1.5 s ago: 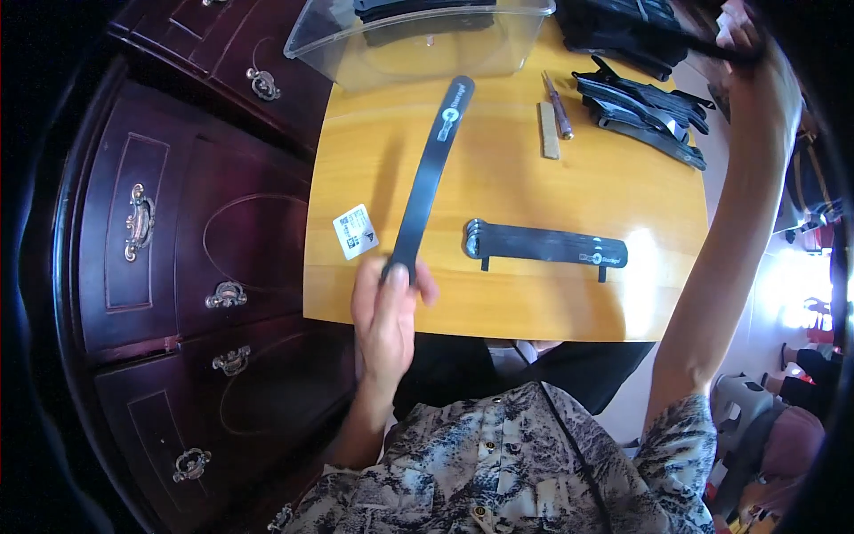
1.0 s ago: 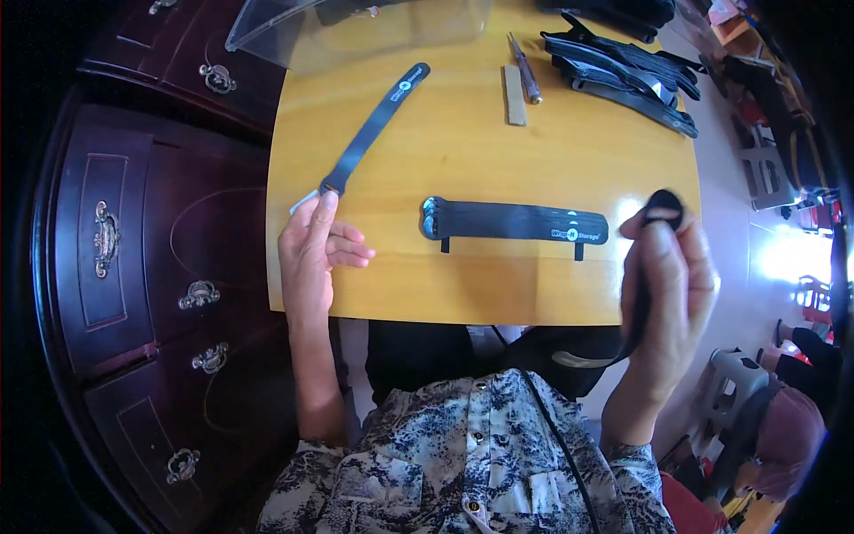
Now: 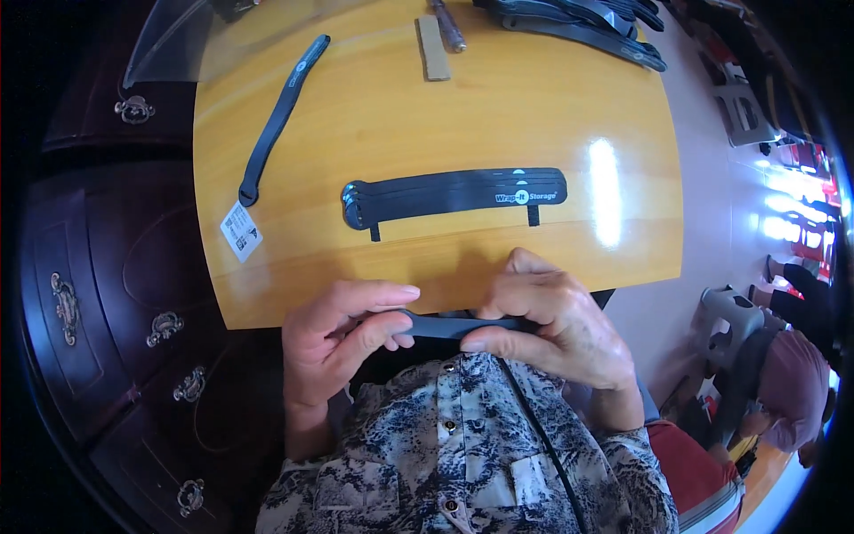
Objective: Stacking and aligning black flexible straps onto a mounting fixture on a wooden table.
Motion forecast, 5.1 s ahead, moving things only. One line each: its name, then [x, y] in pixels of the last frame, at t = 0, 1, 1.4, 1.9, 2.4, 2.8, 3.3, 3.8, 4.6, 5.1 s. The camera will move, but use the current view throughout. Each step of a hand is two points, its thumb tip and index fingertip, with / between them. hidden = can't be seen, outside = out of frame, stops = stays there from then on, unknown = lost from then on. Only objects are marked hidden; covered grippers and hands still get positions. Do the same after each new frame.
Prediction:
black logo strap: [460, 324] [454, 255] [453, 241] [449, 226] [452, 219] [452, 219] [454, 220] [450, 221] [460, 215] [451, 212]
left hand: [396, 322]/[397, 292] [352, 266]/[366, 257] [357, 259]/[360, 245] [347, 251]/[346, 235] [352, 243]/[347, 231] [352, 240]/[336, 235] [345, 241]/[332, 237] [344, 248]/[333, 236] [359, 237]/[351, 234] [359, 233]/[350, 235]
right hand: [477, 351]/[488, 323] [552, 252]/[553, 252] [568, 237]/[560, 236] [569, 218]/[565, 215] [563, 211]/[573, 222] [562, 213]/[574, 225] [559, 218]/[571, 227] [561, 219]/[572, 230] [581, 208]/[591, 221] unknown

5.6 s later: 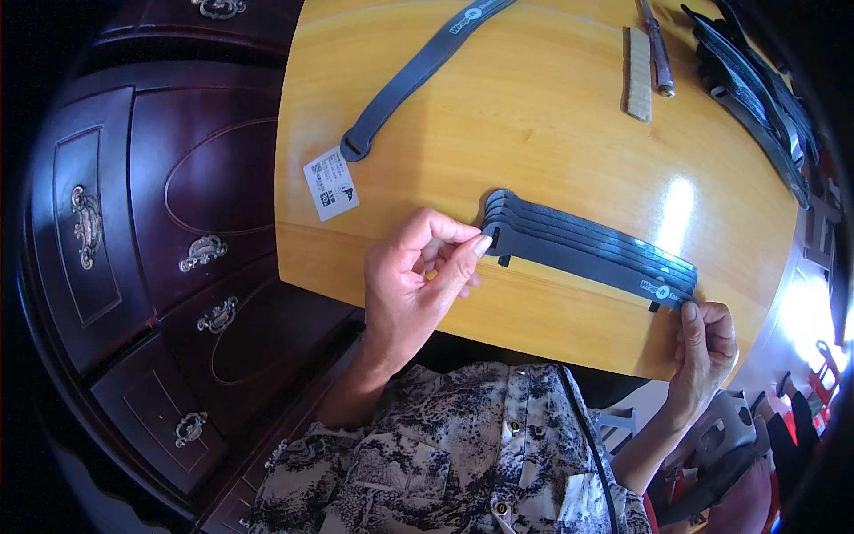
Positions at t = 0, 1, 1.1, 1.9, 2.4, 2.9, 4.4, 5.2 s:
right hand: [690, 302]/[691, 317] [694, 302]/[689, 317] [691, 302]/[690, 317] [695, 301]/[688, 317] [697, 298]/[691, 316] [687, 292]/[683, 307] [677, 296]/[678, 309] [670, 296]/[676, 312]

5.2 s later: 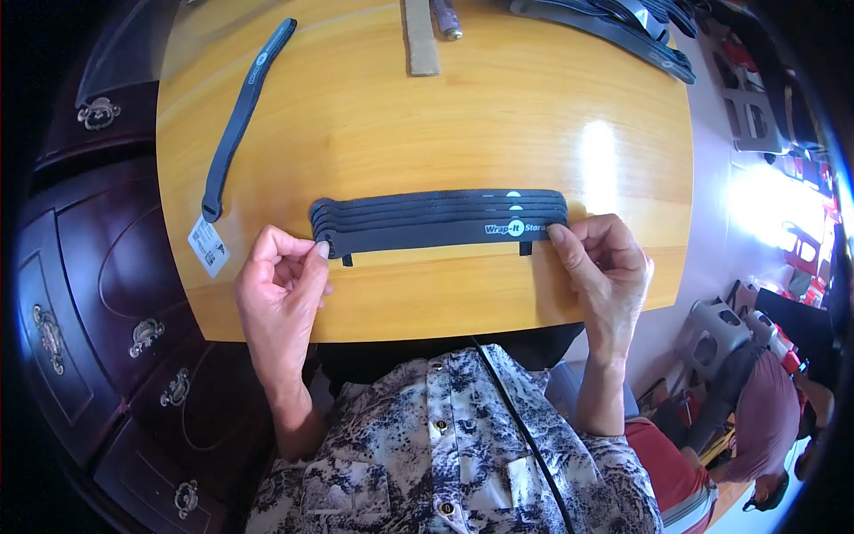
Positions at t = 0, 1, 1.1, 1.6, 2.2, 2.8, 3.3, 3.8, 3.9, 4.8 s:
black logo strap: [438, 234] [437, 236] [438, 235] [439, 235] [442, 231] [477, 231] [449, 261] [395, 278] [400, 279] [368, 270]
left hand: [323, 245]/[311, 257] [322, 249]/[310, 262] [323, 250]/[311, 261] [322, 249]/[309, 264] [346, 235]/[344, 217] [515, 221]/[547, 212] [512, 222]/[550, 216] [525, 214]/[539, 206] [520, 208]/[533, 196] [450, 226]/[456, 229]
right hand: [554, 232]/[569, 245] [552, 240]/[566, 247] [552, 237]/[567, 246] [558, 235]/[571, 244] [546, 240]/[573, 245] [539, 255]/[546, 249] [437, 354]/[432, 333] [378, 384]/[368, 379] [385, 371]/[378, 363] [334, 334]/[340, 333]

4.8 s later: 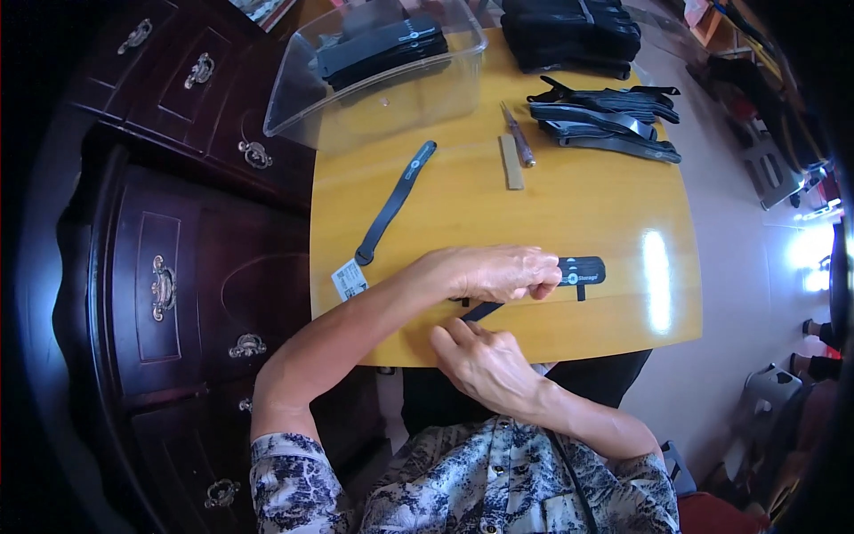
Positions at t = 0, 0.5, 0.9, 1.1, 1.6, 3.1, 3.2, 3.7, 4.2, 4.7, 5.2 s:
black logo strap: [478, 312] [492, 340] [504, 367] [515, 347] [526, 305] [527, 295] [528, 295] [527, 297] [525, 295] [525, 295] [524, 302]
left hand: [531, 291]/[535, 291] [546, 303]/[544, 299] [476, 381]/[491, 372] [455, 356]/[466, 349] [445, 318]/[444, 308] [451, 310]/[445, 302] [452, 308]/[446, 302] [451, 307]/[445, 301] stops
right hand: [445, 359]/[452, 355] [383, 478]/[378, 465] [578, 356]/[585, 362] [602, 338]/[606, 343] [612, 303]/[617, 305] [619, 283]/[621, 294] [616, 283]/[622, 294] [616, 284]/[622, 293] [615, 283]/[619, 294] [609, 287]/[615, 297] [603, 289]/[610, 298]

